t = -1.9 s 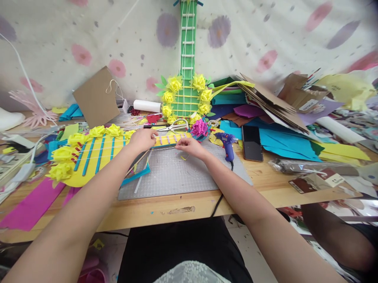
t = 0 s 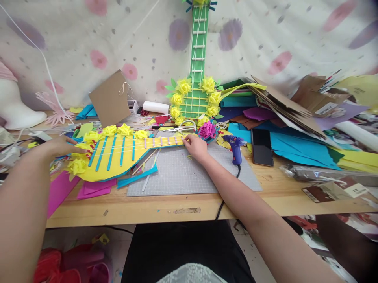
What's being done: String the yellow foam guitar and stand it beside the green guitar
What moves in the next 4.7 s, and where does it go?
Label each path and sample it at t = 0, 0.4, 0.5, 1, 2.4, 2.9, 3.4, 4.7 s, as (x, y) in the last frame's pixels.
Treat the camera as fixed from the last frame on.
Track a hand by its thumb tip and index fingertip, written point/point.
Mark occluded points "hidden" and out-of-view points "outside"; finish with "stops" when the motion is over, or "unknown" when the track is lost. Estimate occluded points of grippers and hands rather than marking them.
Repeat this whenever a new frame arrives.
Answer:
white string: (136, 146) (135, 147) (135, 147) (136, 148) (139, 148) (137, 148) (139, 149) (148, 146)
left hand: (89, 150)/(76, 145) (92, 154)/(77, 144) (92, 154)/(77, 144) (91, 154)/(78, 144) (95, 150)/(91, 153) (84, 155)/(83, 154) (87, 156)/(87, 156) (108, 148)/(111, 145)

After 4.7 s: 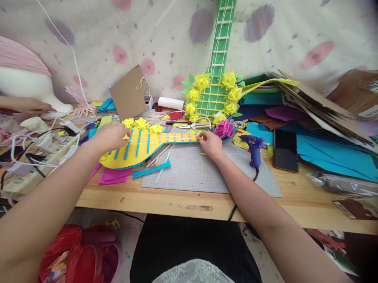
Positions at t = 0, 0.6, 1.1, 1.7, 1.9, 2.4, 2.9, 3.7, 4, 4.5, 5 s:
left hand: (126, 140)/(128, 137) (190, 136)/(190, 136) (194, 134)/(194, 134) (206, 139)/(206, 139) (206, 138)/(207, 138) (208, 139)/(208, 139) (208, 137)/(208, 138) (209, 139)/(211, 136) (209, 140)/(208, 139) (209, 136)/(209, 138) (210, 137)/(205, 137)
right hand: (199, 137)/(199, 138) (207, 138)/(208, 138) (211, 138)/(212, 138) stops

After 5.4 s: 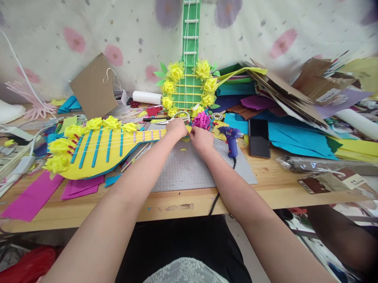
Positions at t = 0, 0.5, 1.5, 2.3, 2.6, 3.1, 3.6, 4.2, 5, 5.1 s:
left hand: (188, 135)/(182, 127) (186, 132)/(184, 125) (186, 131)/(189, 132) (187, 132)/(190, 131) (185, 131)/(189, 130) (180, 134)/(179, 133) (180, 131)/(179, 132) (179, 128)/(181, 129) (178, 133)/(178, 132) (176, 135)/(176, 134)
right hand: (192, 133)/(191, 133) (192, 134)/(189, 133) (191, 133)/(191, 132) (192, 132)/(191, 133) (192, 131)/(191, 132) (190, 130)/(190, 130) (189, 129)/(190, 129) (188, 125)/(185, 124) (180, 123)/(174, 119) (180, 122)/(174, 119)

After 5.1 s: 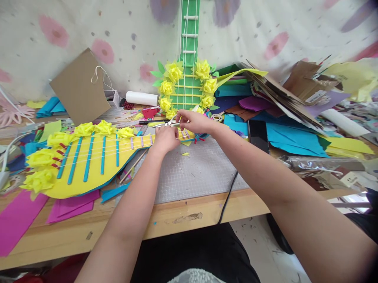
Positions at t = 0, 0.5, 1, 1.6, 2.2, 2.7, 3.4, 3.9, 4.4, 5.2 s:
left hand: (177, 139)/(177, 138) (169, 136)/(167, 137) (167, 137)/(167, 137) (172, 139)/(173, 139) (185, 136)/(175, 127) (182, 133)/(176, 125) (181, 133)/(181, 134) stops
right hand: (182, 126)/(176, 122) (183, 125)/(179, 120) (182, 126)/(178, 122) (181, 126)/(177, 122) (181, 128)/(175, 126) (184, 128)/(177, 126) (184, 126)/(181, 126) (186, 133)/(185, 135) (187, 132)/(186, 132) (193, 129)/(188, 131)

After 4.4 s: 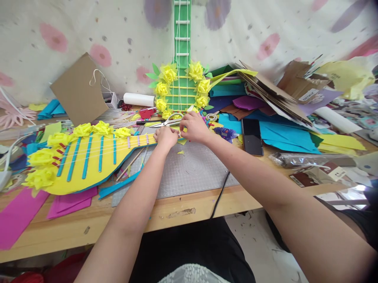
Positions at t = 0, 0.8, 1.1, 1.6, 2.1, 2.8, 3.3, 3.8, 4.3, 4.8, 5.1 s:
left hand: (177, 131)/(176, 134) (177, 132)/(176, 134) (177, 134)/(177, 135) (184, 136)/(184, 134) stops
right hand: (181, 131)/(181, 131) (187, 129)/(183, 130) (195, 130)/(190, 133) (190, 132)/(188, 133) (188, 135)/(186, 137) (190, 134)/(188, 136) (188, 130)/(188, 132) (185, 132)/(184, 133) (185, 130)/(183, 129) (186, 133)/(183, 132) (186, 132)/(182, 133)

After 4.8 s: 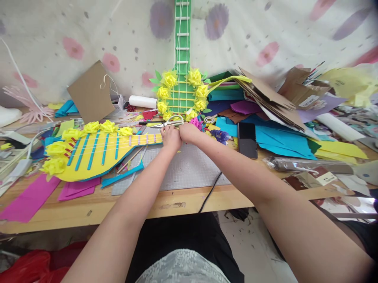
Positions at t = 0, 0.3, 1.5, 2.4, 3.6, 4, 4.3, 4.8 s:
left hand: (179, 136)/(181, 134) (179, 135)/(180, 135) (179, 135)/(179, 137) (178, 135)/(179, 137) (180, 138)/(178, 137) (175, 136)/(176, 139) (174, 133)/(176, 136) (180, 135)/(173, 131)
right hand: (183, 133)/(181, 133) (183, 133)/(180, 134) (184, 136)/(182, 135) (178, 123)/(175, 126) (185, 134)/(184, 136) (184, 132)/(184, 134) (180, 132)/(179, 134) (180, 131)/(178, 134)

